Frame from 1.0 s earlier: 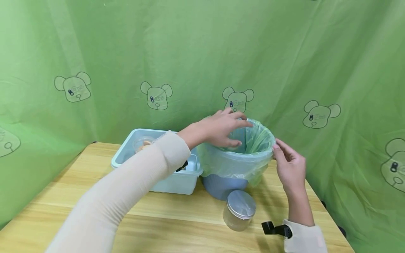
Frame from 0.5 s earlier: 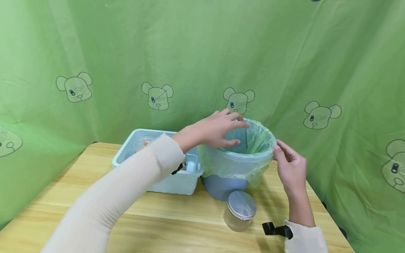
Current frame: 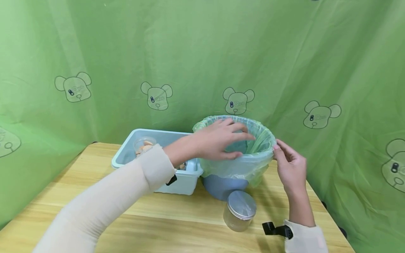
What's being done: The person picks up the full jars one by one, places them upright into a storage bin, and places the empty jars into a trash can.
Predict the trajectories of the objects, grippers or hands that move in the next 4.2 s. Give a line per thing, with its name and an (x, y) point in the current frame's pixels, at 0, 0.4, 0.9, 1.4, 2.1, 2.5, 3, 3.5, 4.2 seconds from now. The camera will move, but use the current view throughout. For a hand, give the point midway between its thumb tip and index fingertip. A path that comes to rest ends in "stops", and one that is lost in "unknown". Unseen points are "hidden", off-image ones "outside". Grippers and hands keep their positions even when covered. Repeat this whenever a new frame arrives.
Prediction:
left hand: (258, 147) (260, 167) (263, 192) (264, 208) (263, 216) (262, 218) (260, 220) stops

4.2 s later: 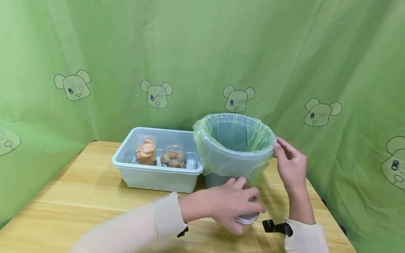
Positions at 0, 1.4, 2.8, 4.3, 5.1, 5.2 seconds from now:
empty clear jar with silver lid: (244, 210) (247, 197) (227, 154) (237, 137) hidden hidden
left hand: (262, 219) (265, 201) (247, 150) (255, 135) (258, 137) (258, 136)

